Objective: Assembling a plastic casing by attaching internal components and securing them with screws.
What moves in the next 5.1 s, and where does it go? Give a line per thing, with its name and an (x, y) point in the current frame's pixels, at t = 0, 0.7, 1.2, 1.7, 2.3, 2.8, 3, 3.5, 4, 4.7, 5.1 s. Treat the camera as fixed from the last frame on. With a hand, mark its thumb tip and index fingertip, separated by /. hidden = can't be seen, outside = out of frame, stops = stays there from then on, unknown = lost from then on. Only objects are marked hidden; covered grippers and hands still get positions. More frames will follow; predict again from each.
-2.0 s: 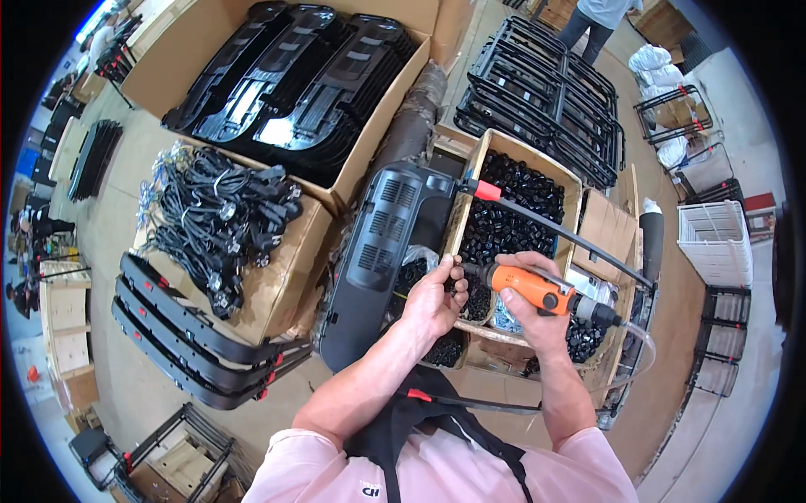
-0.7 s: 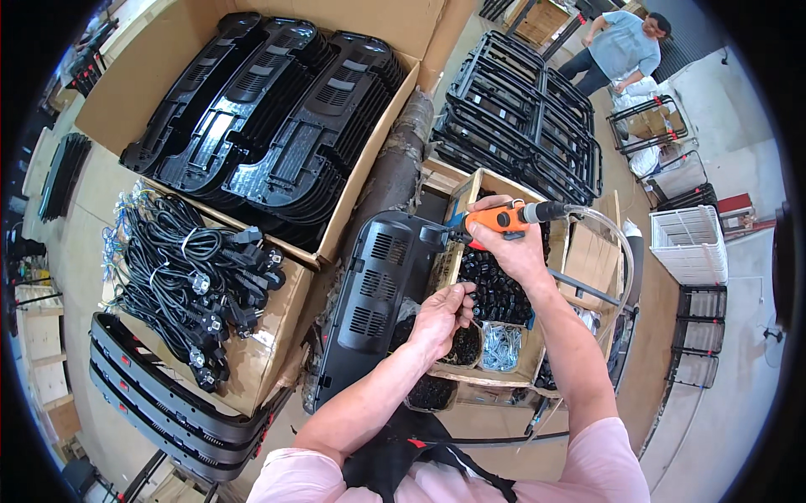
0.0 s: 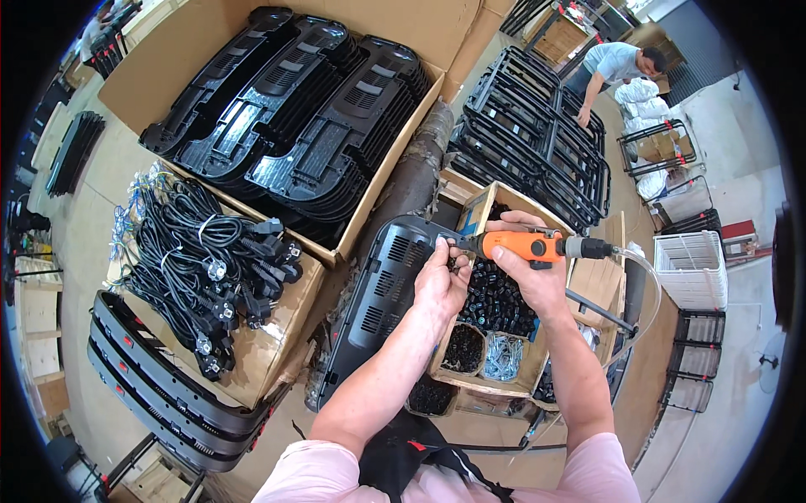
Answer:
orange pneumatic screwdriver: (529, 246) (500, 210) (479, 205) (485, 211) (484, 241) (431, 222) (426, 220) (424, 224) (509, 270) (597, 375) (570, 385)
left hand: (440, 240)/(452, 244) (448, 261)/(465, 262) (444, 273)/(458, 271) (427, 264)/(442, 268) (398, 247)/(414, 247) (415, 281)/(430, 277) (421, 292)/(435, 290) (422, 326)/(437, 323) (404, 367)/(420, 367) (455, 396)/(446, 399) (476, 289)/(473, 268)
right hand: (496, 250)/(506, 218) (469, 217)/(480, 186) (450, 214)/(457, 197) (454, 220)/(464, 190) (448, 253)/(456, 211) (401, 238)/(408, 202) (397, 237)/(403, 214) (394, 239)/(401, 216) (470, 280)/(481, 238) (588, 374)/(593, 354) (558, 384)/(565, 366)

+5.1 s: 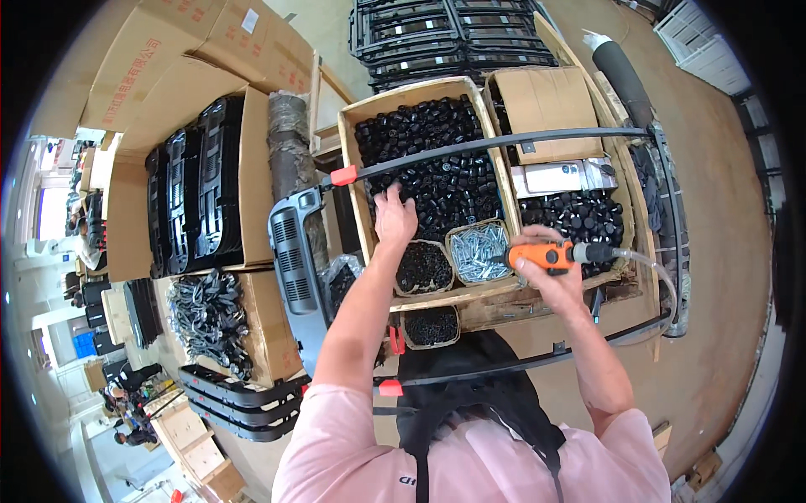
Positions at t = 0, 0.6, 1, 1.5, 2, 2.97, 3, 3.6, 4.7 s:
orange pneumatic screwdriver: (545, 257) (540, 262) (510, 227) (478, 200) stops
small black plastic cap: hidden hidden hidden (394, 248) (406, 300) (438, 296) (438, 296) (432, 304) (317, 330)
small black plastic cap: hidden hidden hidden (398, 257) (406, 312) (432, 320) (432, 320) (427, 326) (346, 368)
left hand: (410, 202)/(395, 187) (413, 194)/(412, 186) (409, 192)/(400, 188) (379, 233)/(400, 236) (395, 294)/(412, 288) (428, 295)/(440, 293) (429, 296)/(441, 295) (425, 303)/(436, 308) (340, 364)/(349, 354)
right hand: (518, 263)/(526, 232) (513, 268)/(523, 239) (483, 234)/(493, 208) (472, 216)/(478, 220) (473, 249)/(475, 245) (457, 283)/(455, 291) (457, 283)/(456, 291) (437, 294)/(438, 295) (320, 336)/(313, 324)

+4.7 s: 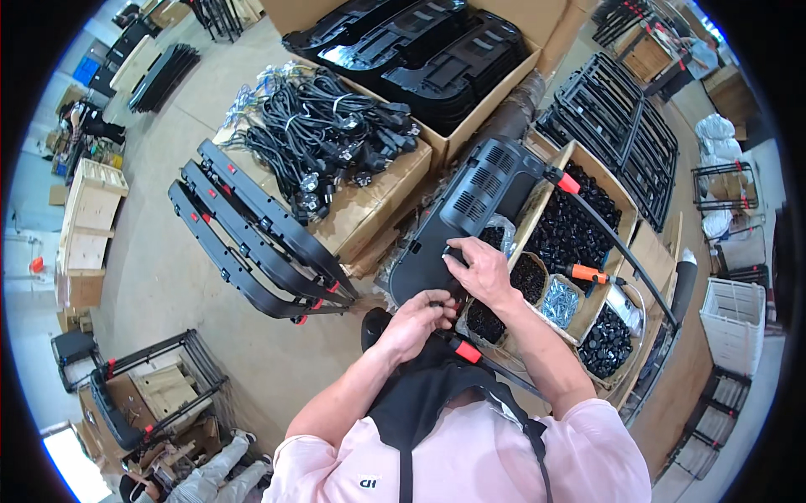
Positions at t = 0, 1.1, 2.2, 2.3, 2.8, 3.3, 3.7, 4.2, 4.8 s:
small black plastic cap: (437, 304) (451, 262) (481, 160) (481, 160) hidden hidden hidden hidden hidden
left hand: (440, 297)/(450, 295) (442, 264)/(453, 262) (452, 247)/(470, 253) (449, 253)/(467, 259) (464, 267)/(477, 273) (486, 295)/(495, 301) (492, 299)/(500, 305) (506, 270)/(512, 273) (514, 264)/(524, 268)
right hand: (450, 260)/(454, 245) (468, 238)/(467, 233) (476, 171)/(478, 158) (475, 170)/(477, 157) (520, 222)/(521, 217) (507, 280)/(505, 262) (505, 276)/(501, 272) (523, 278)/(523, 274) (544, 275)/(540, 271)

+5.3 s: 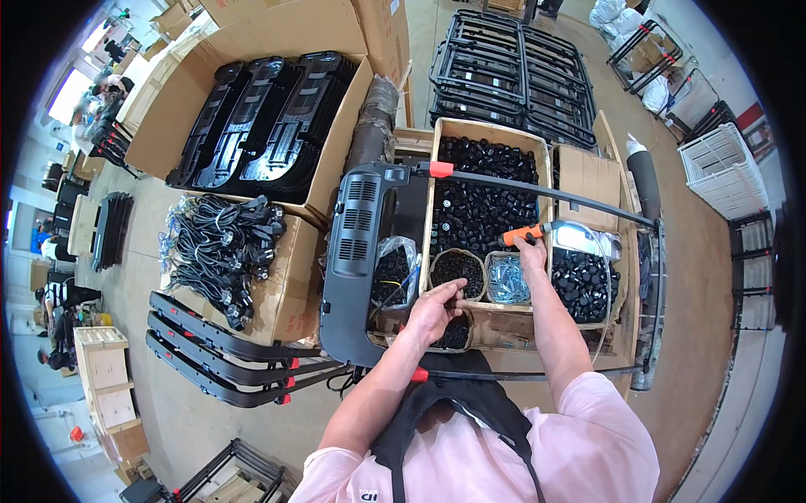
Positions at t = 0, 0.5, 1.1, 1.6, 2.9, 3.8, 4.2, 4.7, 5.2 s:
orange pneumatic screwdriver: (524, 234) (490, 240) (487, 258) (441, 252) (371, 177) (345, 166) (346, 164) (372, 222) (382, 229)
handful of small black screws: (443, 301) (439, 320) (410, 283) (396, 273) hidden hidden hidden (354, 270) (362, 259)
left hand: (451, 285)/(462, 282) (439, 299)/(449, 296) (398, 261)/(411, 262) (387, 251)/(398, 249) (387, 268)/(401, 269) (370, 265)/(383, 264) (370, 267)/(379, 269) (341, 248)/(353, 248) (347, 239)/(359, 236)
right hand: (514, 236)/(521, 234) (475, 245)/(485, 230) (463, 260)/(476, 230) (421, 256)/(436, 226) (348, 187)/(362, 161) (331, 186)/(335, 164) (331, 183)/(336, 162) (349, 233)/(360, 200) (359, 241)/(372, 206)

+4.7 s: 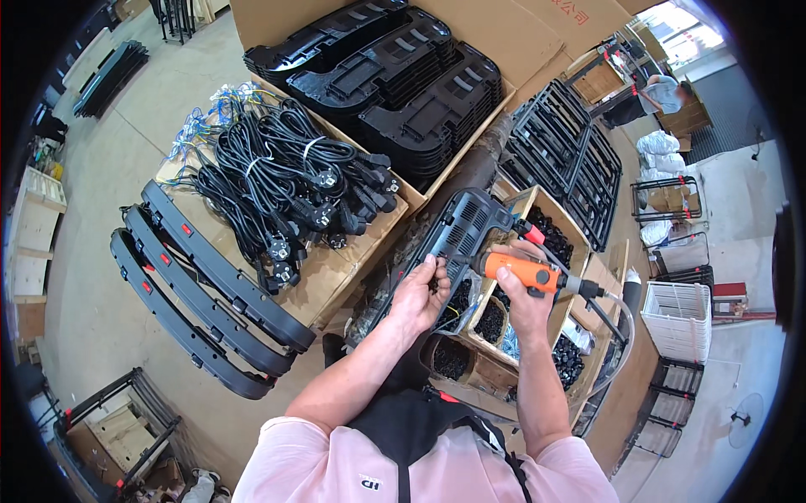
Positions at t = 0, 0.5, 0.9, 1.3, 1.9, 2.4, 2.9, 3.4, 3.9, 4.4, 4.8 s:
orange pneumatic screwdriver: (525, 273) (529, 283) (522, 258) (508, 237) (497, 221) (505, 232) (506, 324) (488, 321) (462, 309) (446, 307) (476, 341)
handful of small black screws: (433, 284) (445, 278) (449, 291) hidden hidden hidden (422, 325) (419, 329) (416, 347) (408, 349) (401, 350)
left hand: (429, 256)/(442, 264) (439, 251)/(452, 254) (442, 267)/(458, 273) (448, 300)/(464, 301) (441, 306)/(453, 307) (428, 308)/(443, 311) (412, 297)/(427, 300) (405, 305)/(426, 304) (416, 328)/(433, 324) (413, 334)/(427, 330) (391, 325)/(407, 327)
right hand: (500, 270)/(514, 243) (503, 281)/(519, 254) (496, 254)/(513, 231) (484, 235)/(499, 213) (469, 224)/(479, 207) (475, 239)/(488, 212) (477, 330)/(491, 293) (461, 328)/(473, 293) (435, 317)/(444, 285) (419, 316)/(423, 290) (446, 351)/(456, 312)

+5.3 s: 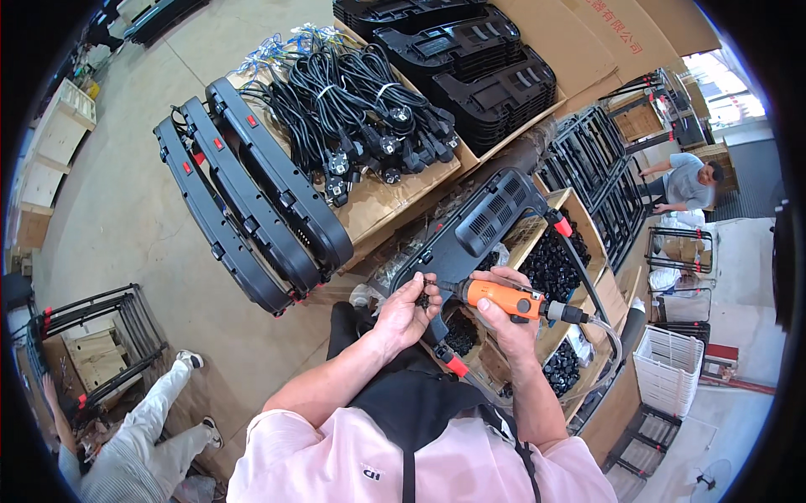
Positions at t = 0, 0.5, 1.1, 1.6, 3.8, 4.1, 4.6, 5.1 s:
orange pneumatic screwdriver: (509, 299) (497, 296) (467, 282) (513, 298) (484, 367) stops
black vented plastic casing on metal frame: (461, 241) (461, 241) (461, 241) (461, 241) (437, 221) (436, 213) (437, 209) (462, 165)
left hand: (417, 274)/(432, 278) (422, 273)/(440, 272) (434, 280)/(447, 278) (449, 292)/(464, 293) (483, 360)/(457, 359) (494, 370)/(481, 363) (445, 351)/(452, 356) (404, 417)/(411, 413)
right hand: (481, 303)/(495, 270) (471, 300)/(487, 269) (444, 285)/(452, 261) (479, 307)/(501, 272) (577, 293)/(580, 282) (574, 243)/(566, 256) (594, 253)/(590, 264) (704, 360)/(691, 354)

